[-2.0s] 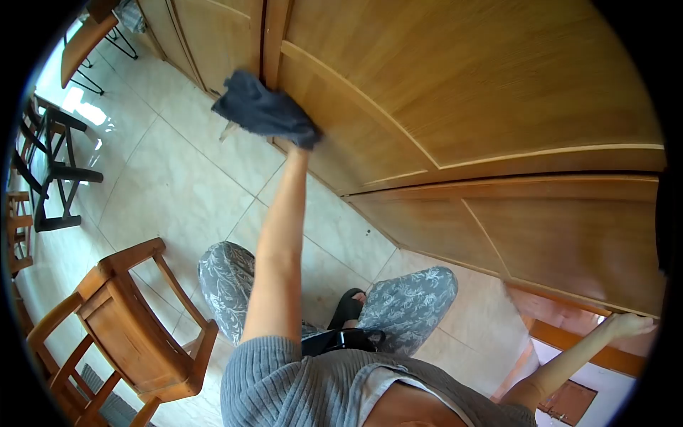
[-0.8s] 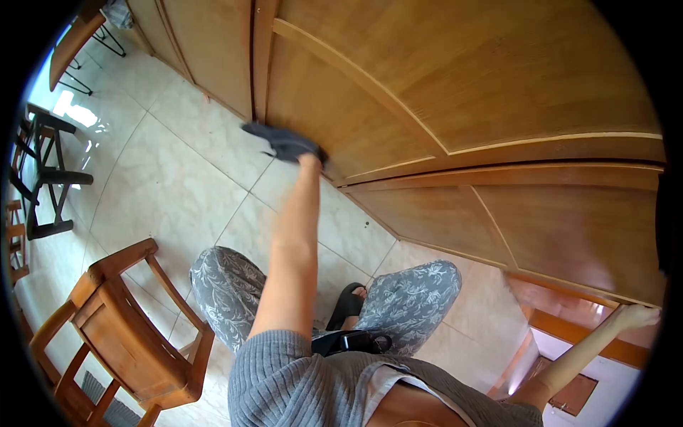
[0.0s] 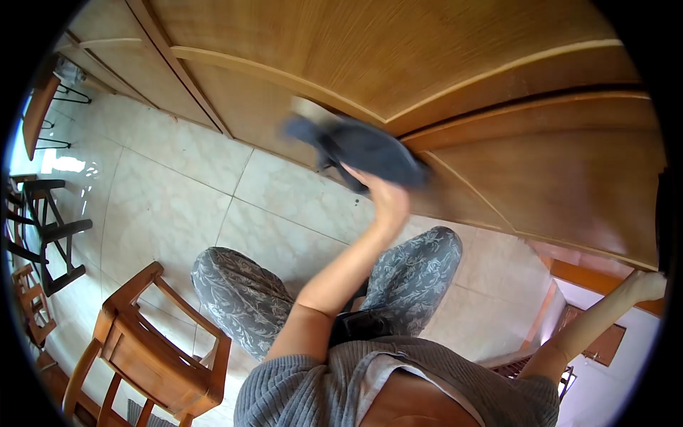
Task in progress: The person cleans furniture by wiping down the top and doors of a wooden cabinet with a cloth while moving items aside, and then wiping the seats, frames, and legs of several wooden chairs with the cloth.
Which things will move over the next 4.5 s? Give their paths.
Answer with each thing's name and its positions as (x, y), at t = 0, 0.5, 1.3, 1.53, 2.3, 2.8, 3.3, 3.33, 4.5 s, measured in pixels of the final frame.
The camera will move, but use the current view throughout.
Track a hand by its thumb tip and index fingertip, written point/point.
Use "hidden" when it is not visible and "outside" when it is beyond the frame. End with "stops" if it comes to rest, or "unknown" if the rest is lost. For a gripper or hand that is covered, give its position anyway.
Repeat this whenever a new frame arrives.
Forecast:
dark gray cloth: (365, 153) (251, 142) (368, 190) (357, 194) (541, 277) (508, 217) (403, 203) (394, 200) (104, 29)
left hand: (376, 150)/(338, 133) (254, 107)/(255, 100) (387, 177)/(384, 167) (355, 167)/(360, 160) (561, 244)/(579, 207) (525, 213)/(533, 193) (415, 205)/(420, 195) (406, 201)/(411, 191) unknown

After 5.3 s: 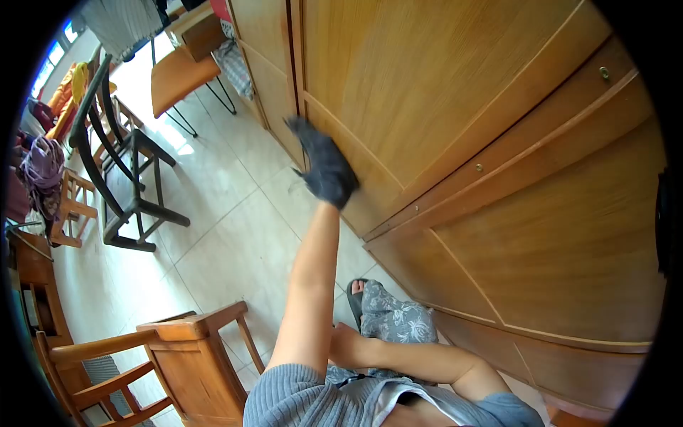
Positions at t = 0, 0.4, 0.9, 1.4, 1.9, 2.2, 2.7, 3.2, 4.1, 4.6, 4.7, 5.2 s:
dark gray cloth: (327, 168) (385, 130) (360, 224) (327, 203) (338, 155) (416, 208) outside hidden outside (269, 67) (250, 12) (224, 39)
left hand: (317, 131)/(314, 120) (407, 103)/(395, 86) (360, 205)/(351, 197) (304, 197)/(307, 183) (340, 146)/(338, 146) (430, 197)/(415, 185) outside unknown
right hand: (324, 354)/(318, 342) (307, 362)/(298, 348) (341, 379)/(328, 375) (348, 343)/(334, 334) (333, 375)/(317, 371) (303, 350)/(295, 338) outside/(315, 402) unknown

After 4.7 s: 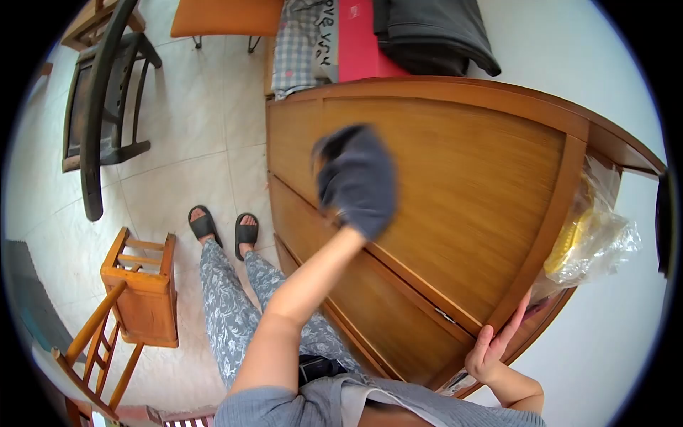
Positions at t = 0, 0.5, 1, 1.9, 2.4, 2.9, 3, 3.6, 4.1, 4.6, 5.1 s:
dark gray cloth: (359, 179) (318, 115) (290, 159) (285, 119) (480, 146) (524, 150) (537, 95) (574, 121) (215, 360) (125, 389) hidden
left hand: (364, 167)/(365, 147) (332, 91)/(336, 81) (286, 141)/(279, 138) (282, 126)/(278, 121) (463, 139)/(481, 124) (538, 130)/(545, 113) (562, 119)/(560, 98) (604, 135)/(593, 112) (239, 357)/(231, 350) (163, 423)/(130, 415) (173, 421)/(162, 420)
right hand: (487, 327)/(525, 297) (502, 334)/(535, 314) (494, 329)/(542, 316) (498, 328)/(534, 318) (485, 324)/(521, 294) (491, 330)/(530, 302) (492, 331)/(533, 304) (496, 333)/(536, 310) (487, 338)/(533, 326) (119, 372)/(113, 361) (74, 391)/(72, 391)

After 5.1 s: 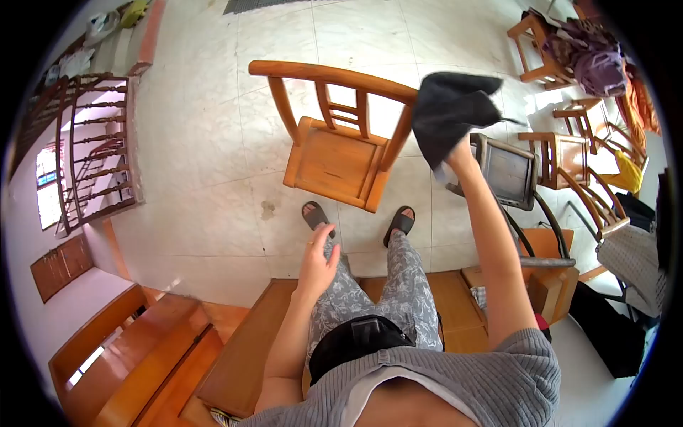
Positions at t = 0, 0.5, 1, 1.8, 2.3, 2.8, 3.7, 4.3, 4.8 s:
dark gray cloth: (450, 110) (280, 74) (370, 81) (496, 210) (445, 234) (451, 213) (412, 209) (374, 185) (369, 194)
orange-brown wooden chair: (339, 147) (339, 147) (339, 147) (383, 173) (393, 177) (391, 185) (387, 184) stops
left hand: (336, 246)/(333, 227) (257, 219)/(259, 207) (267, 156)/(271, 144) (465, 185)/(470, 173) (470, 198)/(469, 188) (471, 211)/(478, 192) (461, 216)/(461, 204) stops
right hand: (429, 119)/(427, 111) (265, 76)/(267, 74) (380, 90)/(386, 78) (501, 189)/(506, 191) (448, 226)/(453, 227) (448, 210)/(460, 210) (409, 200)/(420, 197) (353, 193)/(360, 197) (360, 199)/(356, 196)

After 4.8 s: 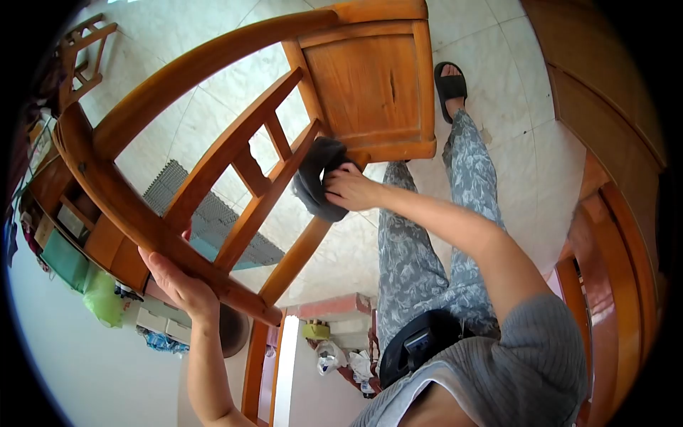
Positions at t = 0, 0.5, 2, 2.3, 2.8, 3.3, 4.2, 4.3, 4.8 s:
dark gray cloth: (318, 179) (385, 131) (294, 68) (281, 62) (301, 21) (399, 104) (298, 10) (271, 24) (287, 9)
orange-brown wooden chair: (304, 123) (307, 112) (272, 111) (279, 104) (274, 105) (280, 104) (251, 106) (250, 103) (247, 110)
right hand: (328, 197)/(330, 195) (412, 145)/(404, 140) (313, 71)/(306, 59) (302, 55)/(288, 47) (307, 43)/(306, 7) (394, 124)/(409, 99) (288, 7)/(308, 10) (258, 34)/(276, 35) (289, 11)/(297, 5)

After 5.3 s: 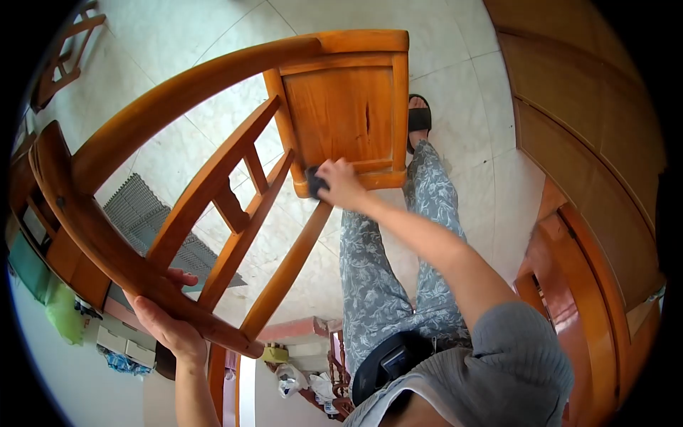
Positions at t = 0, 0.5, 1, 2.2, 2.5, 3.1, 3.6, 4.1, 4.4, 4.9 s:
dark gray cloth: (316, 181) (390, 72) (294, 202) (309, 90) (305, 174) hidden hidden hidden hidden hidden
orange-brown wooden chair: (288, 144) (288, 155) (268, 163) (241, 202) (232, 199) (237, 180) (153, 31) stops
left hand: (130, 301)/(138, 263) (132, 299)/(146, 267) (174, 290)/(163, 285) (230, 340)/(234, 338) (227, 342)/(228, 338) (229, 338)/(230, 342) (59, 101)/(67, 100) unknown
right hand: (320, 184)/(320, 171) (385, 98)/(383, 79) (314, 205)/(297, 201) (296, 122)/(309, 87) (313, 165)/(304, 125) unknown

